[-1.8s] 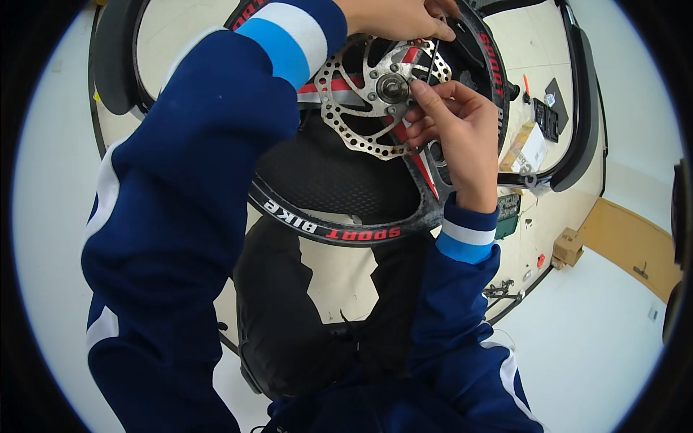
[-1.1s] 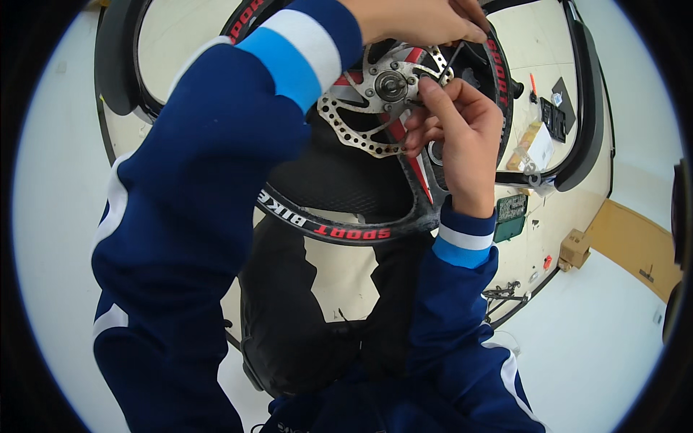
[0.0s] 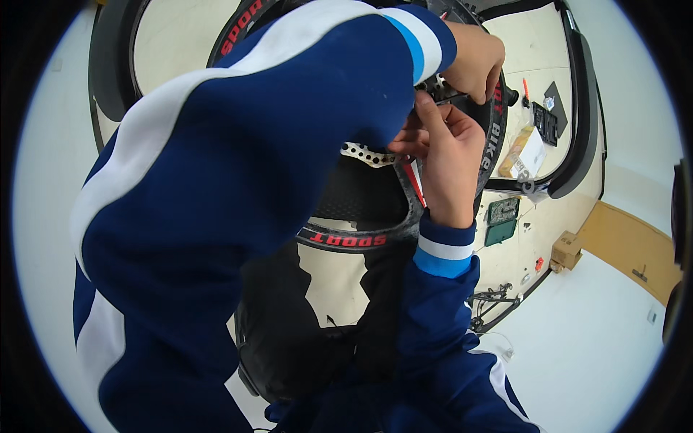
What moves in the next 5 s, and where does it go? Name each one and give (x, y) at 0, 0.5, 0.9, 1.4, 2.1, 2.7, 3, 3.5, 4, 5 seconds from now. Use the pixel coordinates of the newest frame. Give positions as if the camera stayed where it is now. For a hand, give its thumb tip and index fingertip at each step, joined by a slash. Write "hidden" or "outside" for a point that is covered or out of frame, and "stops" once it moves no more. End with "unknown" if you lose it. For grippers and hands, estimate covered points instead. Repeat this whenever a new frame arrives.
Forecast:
black L-shaped hex key: (455, 96) (449, 93) (440, 93) (432, 85) (399, 55) (415, 46) (483, 101) (468, 101) (466, 93) (442, 82)
left hand: (476, 96)/(480, 92) (480, 91)/(482, 85) (474, 84)/(479, 78) (467, 70)/(472, 66) (404, 24)/(398, 15) (420, 11)/(412, 1) (429, 106)/(424, 93) (176, 63)/(189, 80) (399, 61)/(402, 60) (405, 99)/(410, 87)
right hand: (422, 92)/(414, 116) (415, 89)/(411, 113) (408, 89)/(402, 108) (403, 90)/(395, 103) (393, 86)/(401, 112) (421, 87)/(418, 99) (495, 96)/(484, 96) (494, 96)/(478, 92) (467, 89)/(474, 89) (435, 81)/(437, 61)

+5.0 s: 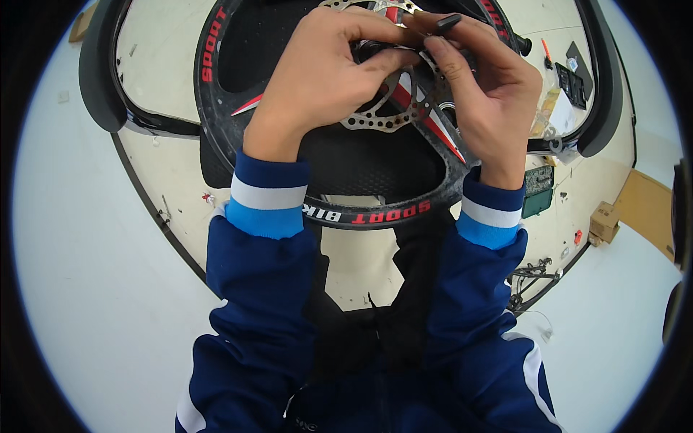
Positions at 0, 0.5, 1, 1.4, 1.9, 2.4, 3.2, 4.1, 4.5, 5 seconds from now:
black L-shaped hex key: (437, 31) (438, 20) (419, 2) (428, 6) (432, 1) (433, 5) outside outside outside outside
left hand: (403, 56)/(407, 43) (410, 51)/(408, 34) (394, 32)/(400, 16) (399, 34)/(402, 17) (401, 29)/(403, 17) (408, 27)/(406, 13) (374, 29)/(375, 16) (379, 28)/(388, 10) (376, 17)/(372, 6) (351, 27)/(355, 13)
right hand: (427, 30)/(425, 9) (424, 39)/(435, 25) (416, 7)/(424, 3) (419, 14)/(418, 3) (424, 16)/(423, 3) (410, 7)/(418, 5) outside outside outside (373, 2)/outside

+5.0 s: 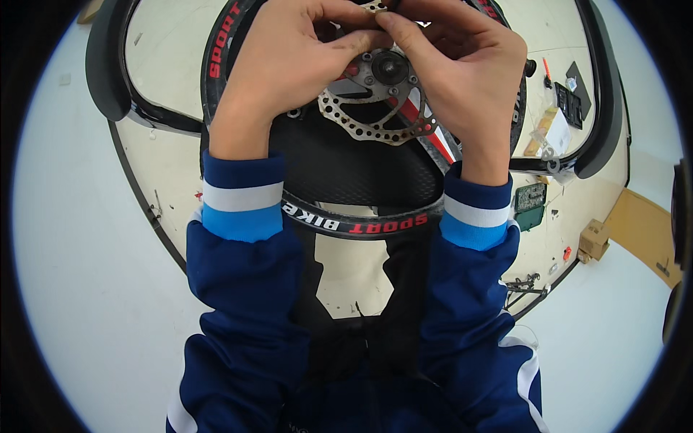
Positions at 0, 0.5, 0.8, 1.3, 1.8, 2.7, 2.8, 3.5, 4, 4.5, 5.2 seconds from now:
black L-shaped hex key: (391, 8) (402, 10) (401, 13) (386, 7) (408, 13) (414, 4) (416, 4) (413, 38) (408, 31) (414, 31) (408, 42)
left hand: (367, 35)/(371, 21) (369, 41)/(365, 28) (366, 42)/(373, 17) (384, 36)/(380, 30) (385, 39)/(383, 13) (381, 40)/(378, 21) (381, 39)/(378, 21) (372, 71)/(379, 45) (381, 70)/(384, 22) (376, 67)/(377, 41) (358, 48)/(362, 28)
right hand: (395, 13)/(401, 9) (385, 17)/(389, 5) (394, 23)/outside (382, 17)/(394, 10) (389, 19)/(400, 3) (397, 7)/(405, 7) (399, 6)/(406, 7) (385, 56)/(383, 39) (381, 42)/(385, 26) (392, 42)/(393, 26) (399, 33)/(397, 20)

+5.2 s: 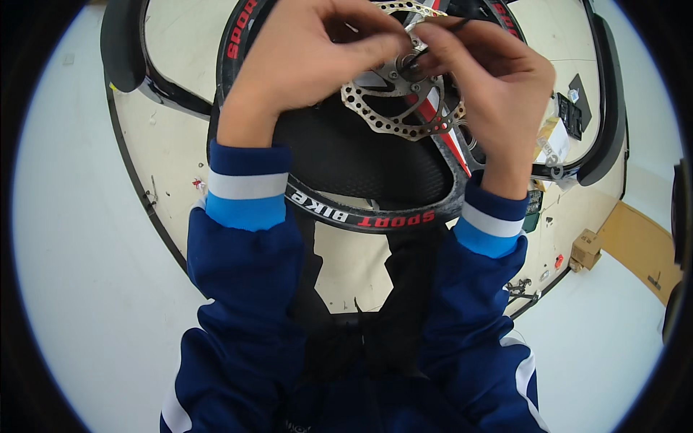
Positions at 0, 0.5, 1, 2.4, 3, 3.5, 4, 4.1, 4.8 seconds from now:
black L-shaped hex key: (435, 43) (455, 44) (444, 41) (429, 35) (441, 33) (466, 43) (476, 56) (479, 57) (459, 56)
left hand: (384, 44)/(389, 25) (377, 18)/(377, 17) (399, 59)/(404, 37) (396, 63)/(400, 39) (408, 57)/(411, 40) (418, 64)/(415, 44) (433, 78)/(438, 57) (436, 78)/(441, 62) (433, 83)/(432, 55)
right hand: (429, 34)/(426, 22) (451, 33)/(449, 22) (426, 38)/(426, 29) (415, 48)/(419, 30) (420, 43)/(437, 25) (437, 32)/(443, 18) (463, 41)/(468, 25) (459, 47)/(462, 24) (444, 70)/(452, 44)

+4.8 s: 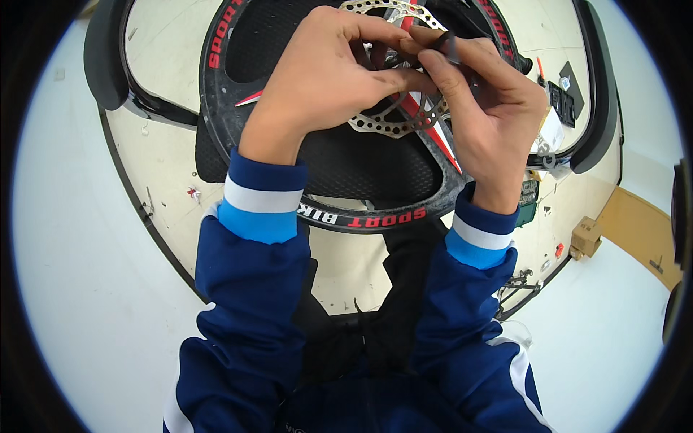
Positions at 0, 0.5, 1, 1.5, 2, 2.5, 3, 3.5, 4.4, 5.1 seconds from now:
black L-shaped hex key: (439, 48) (446, 48) (474, 45) (466, 43) (459, 33) (462, 46) (450, 26) (456, 17) (460, 17) (492, 15)
left hand: (414, 77)/(412, 49) (407, 74)/(411, 48) (434, 55)/(435, 32) (434, 65)/(427, 43) (440, 57)/(432, 35) (433, 46)/(433, 36) (415, 44)/(419, 26) (416, 42)/(417, 24) (421, 29)/(430, 14) (406, 26)/(414, 11)
right hand: (423, 62)/(430, 36) (429, 56)/(430, 34) (464, 52)/(460, 30) (455, 51)/(460, 33) (456, 50)/(461, 42) (479, 33)/(472, 24) (467, 15)/(466, 16) (460, 17)/(456, 10) (446, 15)/(454, 9) (486, 3)/(456, 10)

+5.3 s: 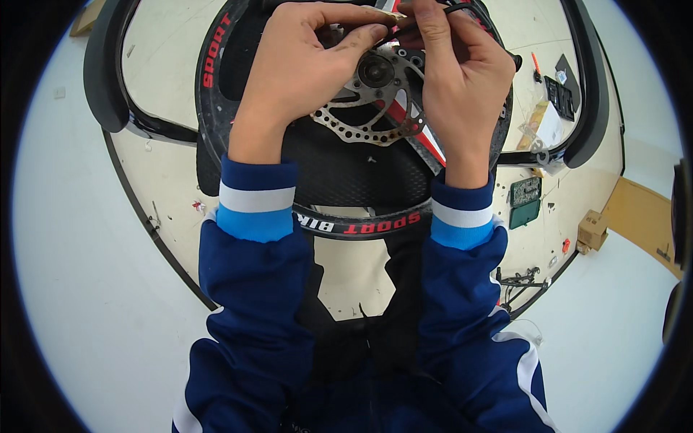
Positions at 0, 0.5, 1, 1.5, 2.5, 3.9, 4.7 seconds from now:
black L-shaped hex key: (422, 23) (393, 7) (390, 13) (495, 44) hidden hidden hidden
left hand: (375, 33)/(382, 17) (369, 35)/(367, 14) (378, 43)/(385, 29) (338, 21)/(340, 10) (221, 200)/(229, 182) (226, 153)/(227, 133) (306, 57)/(307, 66)
right hand: (424, 4)/(411, 16) (389, 14)/outside (400, 23)/(386, 1) (504, 43)/(501, 16) (489, 204)/(485, 198) (379, 242)/(380, 243) (493, 222)/(495, 216)

